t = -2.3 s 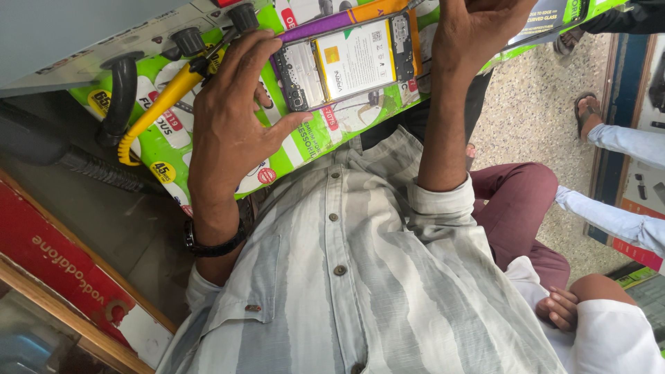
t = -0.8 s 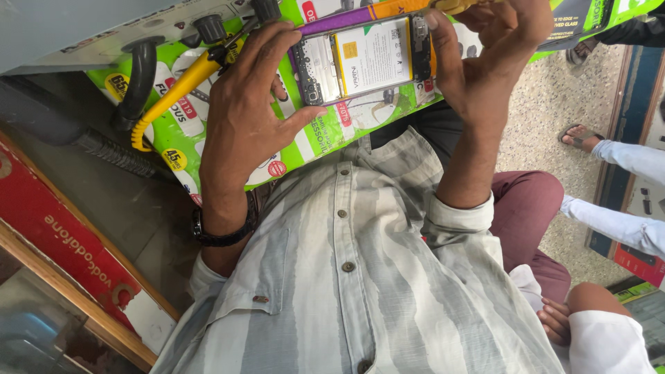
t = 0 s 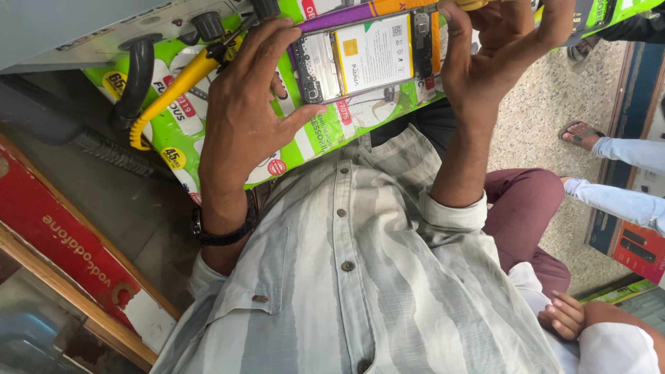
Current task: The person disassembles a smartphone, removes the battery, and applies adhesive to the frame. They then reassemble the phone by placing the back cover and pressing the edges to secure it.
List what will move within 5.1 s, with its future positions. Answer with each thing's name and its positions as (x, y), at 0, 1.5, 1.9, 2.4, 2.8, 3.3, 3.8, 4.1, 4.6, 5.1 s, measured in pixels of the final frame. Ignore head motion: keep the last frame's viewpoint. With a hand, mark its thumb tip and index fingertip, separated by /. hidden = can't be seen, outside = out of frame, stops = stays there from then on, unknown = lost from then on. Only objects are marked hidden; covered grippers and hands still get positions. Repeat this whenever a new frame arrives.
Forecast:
yellow screwdriver: (468, 4) (395, 49) (398, 46) (399, 47) (397, 54) (365, 108) (367, 111) (376, 111) (379, 110) (372, 105)
left hand: (321, 113)/(295, 32) (329, 98)/(294, 42) (332, 99)/(299, 39) (317, 76)/(297, 35) (328, 115)/(299, 40) (324, 113)/(282, 31) (325, 111)/(284, 34) (328, 114)/(301, 42) (336, 113)/(315, 38) (307, 105)/(308, 30)
right hand: (453, 12)/outside (368, 65)/(452, 11) (372, 58)/(461, 10) (377, 57)/(470, 12) (364, 71)/(450, 28) (365, 122)/(380, 109) (381, 123)/(391, 110) (377, 133)/(408, 117) (377, 120)/(419, 114) (363, 117)/(390, 110)

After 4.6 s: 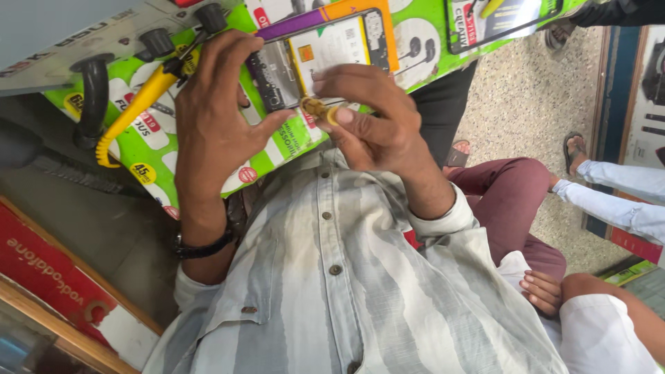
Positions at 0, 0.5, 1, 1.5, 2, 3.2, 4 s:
smartphone with exposed battery: (320, 60) (333, 52) (331, 49) (330, 46) (326, 43) (330, 45) (340, 44)
yellow screwdriver: (318, 110) (323, 103) (316, 107) (311, 100) (312, 93) hidden outside
left hand: (291, 116)/(256, 45) (257, 110)/(246, 38) (253, 77)/(247, 48) (254, 78)/(246, 47) (257, 76)/(248, 40) stops
right hand: (320, 120)/(348, 111) (304, 118)/(313, 108) (298, 126)/(293, 112) (304, 122)/(295, 107) (304, 122)/(301, 106) outside (525, 44)/(531, 35)

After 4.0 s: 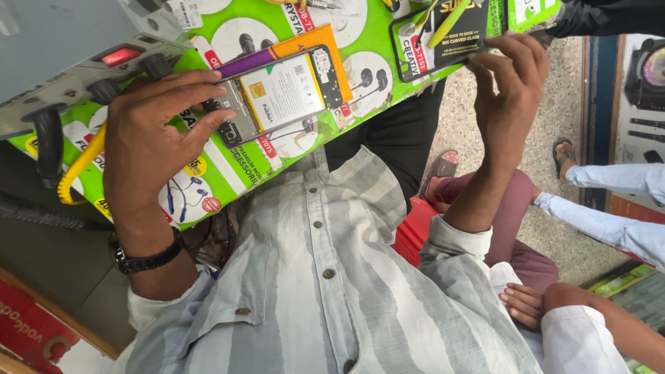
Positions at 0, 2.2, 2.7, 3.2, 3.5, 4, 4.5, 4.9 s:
black plastic phone frame: (451, 39) (502, 4) (324, 33) (325, 34) (346, 79) (344, 80) (298, 75) (276, 82)
left hand: (228, 117)/(213, 93) (229, 111)/(216, 82) (256, 119)/(235, 78) (288, 76)/(287, 48) (284, 71)/(299, 55) (282, 67)/(304, 60) (219, 83)/(205, 45) (240, 154)/(190, 68)
right hand: (477, 65)/(480, 57) outside (375, 26)/outside (357, 47)/(413, 2) (398, 35)/outside (430, 42)/(405, 20) (366, 63)/(375, 29) (334, 79)/(345, 46)

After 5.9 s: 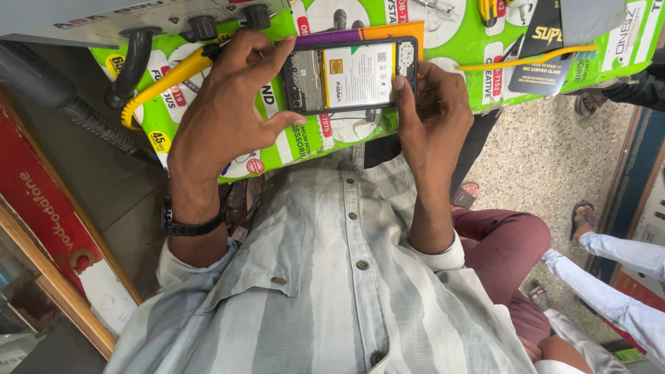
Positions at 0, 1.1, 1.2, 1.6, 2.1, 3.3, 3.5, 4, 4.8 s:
smartphone with exposed battery: (350, 76) (394, 61) (388, 57) (374, 69) (374, 111) (381, 157) (384, 160) (387, 154) (385, 154)
black plastic phone frame: (350, 76) (394, 61) (388, 57) (374, 69) (374, 111) (381, 157) (384, 160) (387, 154) (385, 154)
purple and orange display packet: (359, 36) (359, 36) (359, 36) (359, 36) (385, 34) (386, 64) stops
left hand: (301, 128)/(290, 42) (336, 121)/(294, 31) (342, 96)/(298, 15) (307, 39)/(311, 7) (272, 50)/(344, 24) (372, 120)/(382, 104) (378, 124)/(390, 110) (380, 121)/(389, 106) (373, 117)/(375, 98)
right hand: (398, 81)/(418, 67) (458, 93)/(444, 80) (449, 100)/(443, 81) (415, 117)/(419, 110) (433, 141)/(432, 134) (426, 150)/(423, 129) (422, 141)/(424, 128) (427, 134)/(427, 122) (438, 125)/(443, 114)

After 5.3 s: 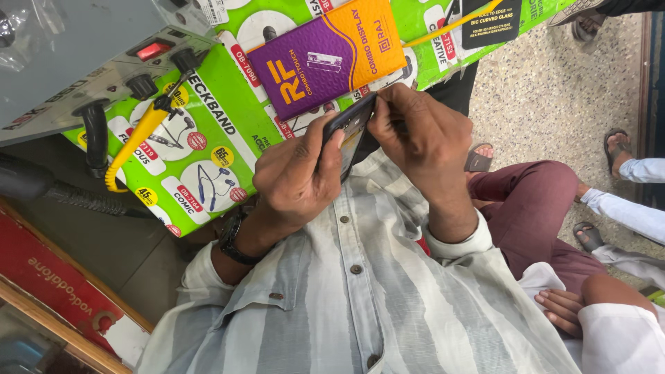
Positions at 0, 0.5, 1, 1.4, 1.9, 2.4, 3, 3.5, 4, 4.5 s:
smartphone with exposed battery: (349, 135) (350, 149) (348, 152) (365, 131) (363, 132) (364, 147) (351, 173) (351, 173) (363, 160) (372, 160)
black plastic phone frame: (349, 135) (350, 149) (348, 152) (365, 131) (363, 132) (364, 147) (351, 173) (351, 173) (363, 160) (372, 160)
left hand: (337, 132)/(324, 108) (334, 128)/(327, 110) (329, 124)/(322, 105) (357, 140)/(346, 114) (356, 138)/(344, 114) (353, 132)/(343, 108) (333, 125)/(335, 108) (333, 117)/(341, 103) (350, 118)/(354, 102) (366, 140)/(361, 120)
right hand: (375, 99)/(390, 86) (381, 100)/(401, 91) (393, 105)/(396, 93) (393, 103)/(397, 92) (385, 101)/(398, 92) (400, 98)/(410, 92) (415, 112)/(422, 99) (406, 108)/(407, 113) (445, 103)/(422, 81) (414, 120)/(386, 128)

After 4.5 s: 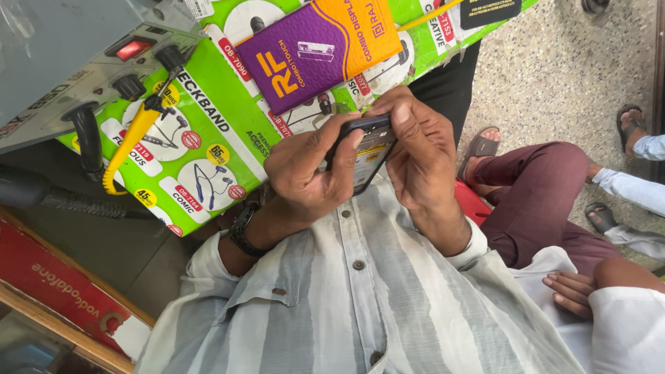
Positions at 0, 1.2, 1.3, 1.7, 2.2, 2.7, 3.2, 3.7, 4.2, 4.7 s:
smartphone with exposed battery: (364, 152) (340, 57) (338, 61) (338, 78) (341, 71) (338, 94) (323, 99) (329, 97) (315, 95) (298, 81)
black plastic phone frame: (364, 152) (340, 57) (338, 61) (338, 78) (341, 71) (338, 94) (323, 99) (329, 97) (315, 95) (298, 81)
left hand: (356, 131)/(349, 111) (263, 34)/(265, 20) (271, 41)/(265, 18) (318, 59)/(291, 29) (337, 74)/(307, 45) (222, 83)/(348, 61) (216, 84)/(337, 46) (235, 80)/(333, 46) (223, 81)/(295, 35) (195, 57)/(293, 38)
right hand: (406, 107)/(377, 117) (394, 108)/(393, 100) (401, 106)/(402, 100) (385, 108)/(404, 81) (384, 95)/(401, 77) (399, 118)/(405, 96) (384, 119)/(384, 97) (383, 117)/(379, 94) (429, 107)/(404, 95) (443, 90)/(446, 87)

